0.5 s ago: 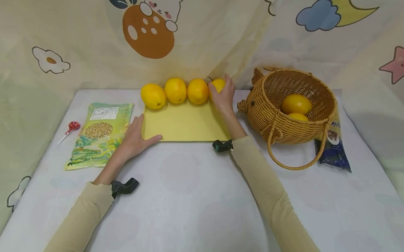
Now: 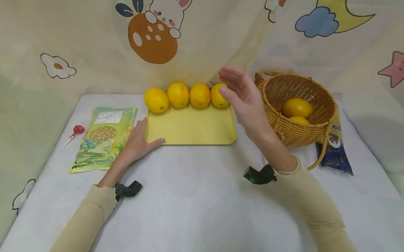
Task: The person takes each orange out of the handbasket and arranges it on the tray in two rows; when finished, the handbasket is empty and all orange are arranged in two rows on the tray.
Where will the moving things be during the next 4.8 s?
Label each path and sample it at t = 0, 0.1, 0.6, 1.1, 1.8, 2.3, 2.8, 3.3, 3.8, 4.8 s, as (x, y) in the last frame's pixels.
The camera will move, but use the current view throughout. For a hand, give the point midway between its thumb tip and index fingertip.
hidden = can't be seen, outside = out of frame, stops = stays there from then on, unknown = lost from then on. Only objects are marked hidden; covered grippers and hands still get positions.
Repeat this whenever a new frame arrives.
orange: (297, 108) (297, 108) (297, 108) (297, 108) (297, 108) (297, 108) (297, 110) (286, 106) (283, 105) (284, 102)
right hand: (223, 77) (234, 85) (265, 85) (291, 58) (283, 89) (282, 103) (285, 106) (280, 105) (279, 104) (281, 98)

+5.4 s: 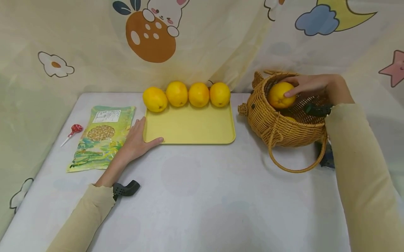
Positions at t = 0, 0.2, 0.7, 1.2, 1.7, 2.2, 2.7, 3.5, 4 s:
orange: (282, 95) (284, 93) (276, 67) (227, 81) (192, 96) (163, 116) (157, 114) (151, 113) (151, 113)
right hand: (284, 88) (285, 86) (277, 63) (232, 76) (193, 92) (164, 112) (160, 112) (154, 111) (173, 121)

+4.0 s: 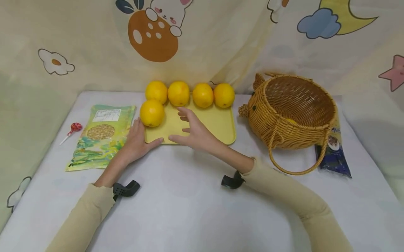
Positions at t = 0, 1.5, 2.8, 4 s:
right hand: (174, 121) (252, 133) (289, 78) (271, 95)

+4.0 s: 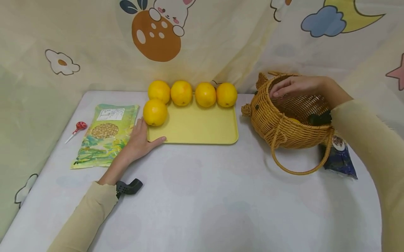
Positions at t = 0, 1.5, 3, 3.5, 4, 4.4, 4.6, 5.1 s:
orange: (294, 121) (294, 121) (294, 94) (277, 73) (231, 90) (204, 100) (195, 100) (182, 104)
right hand: (274, 95) (268, 103) (290, 85) (283, 59) (235, 75) (206, 93) (197, 94) (180, 98)

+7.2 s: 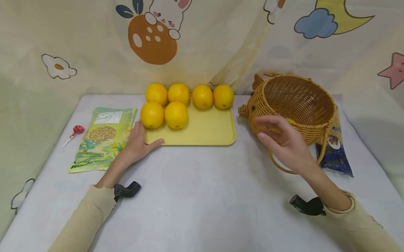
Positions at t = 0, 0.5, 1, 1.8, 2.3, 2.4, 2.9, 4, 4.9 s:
orange: (290, 122) hidden hidden hidden hidden (289, 119) (281, 114) (276, 107) (281, 73)
right hand: (264, 126) (281, 82) (278, 89) (275, 116) (278, 121) (277, 119) (274, 110) (273, 103) (285, 67)

